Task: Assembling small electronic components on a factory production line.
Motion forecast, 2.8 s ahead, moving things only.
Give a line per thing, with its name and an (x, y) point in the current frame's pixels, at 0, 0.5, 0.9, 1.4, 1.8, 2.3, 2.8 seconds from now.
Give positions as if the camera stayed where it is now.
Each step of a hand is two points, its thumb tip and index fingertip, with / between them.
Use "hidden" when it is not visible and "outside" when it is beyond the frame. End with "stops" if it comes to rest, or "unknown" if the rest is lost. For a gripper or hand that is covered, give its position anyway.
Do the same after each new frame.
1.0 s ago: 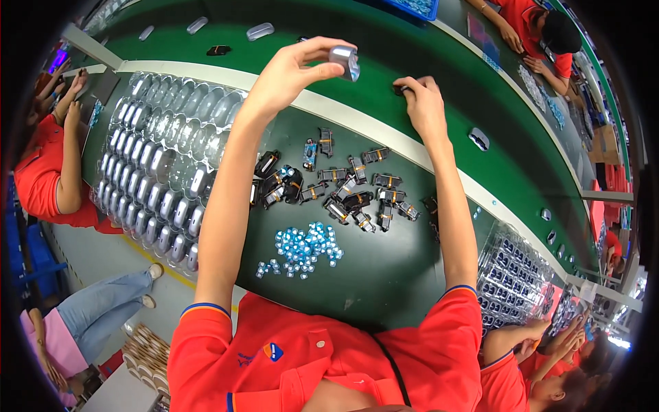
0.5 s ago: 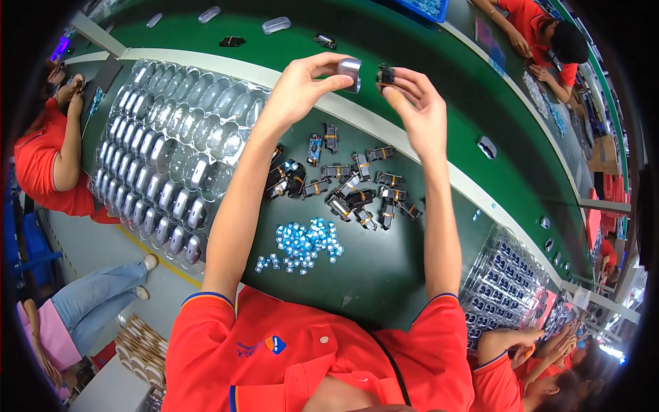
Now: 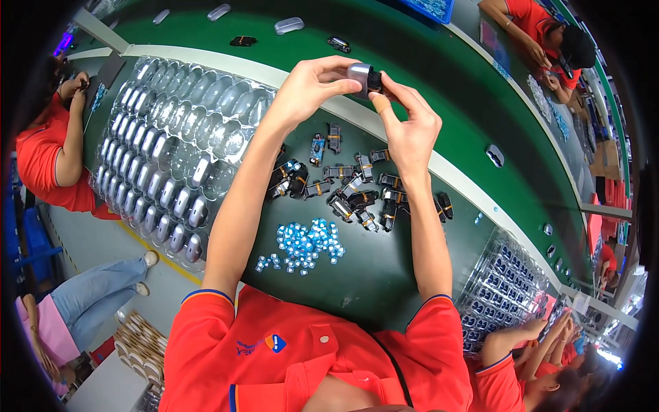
silver toy car shell: (358, 79) (367, 93) (409, 74) (433, 92) stops
black toy car chassis: (374, 81) (376, 101) hidden hidden hidden hidden hidden
silver toy car shell: (289, 25) (289, 25) (313, 30) (324, 33) (342, 34) (389, 58) (368, 52)
black toy car chassis: (339, 44) (339, 44) (339, 44) (380, 52) (407, 60) (434, 70) (427, 72)
left hand: (361, 86)/(362, 68) (363, 99)/(371, 85) (342, 34)/(349, 22) (322, 31)/(323, 26) (340, 36)/(350, 24) (360, 55)/(368, 39) (348, 51)/(352, 32)
right hand: (375, 98)/(384, 76) (381, 92)/(359, 87) (410, 77)/(407, 66) (365, 56)/(372, 55) (401, 95)/(401, 82) (386, 74)/(398, 59) (383, 72)/(392, 57)

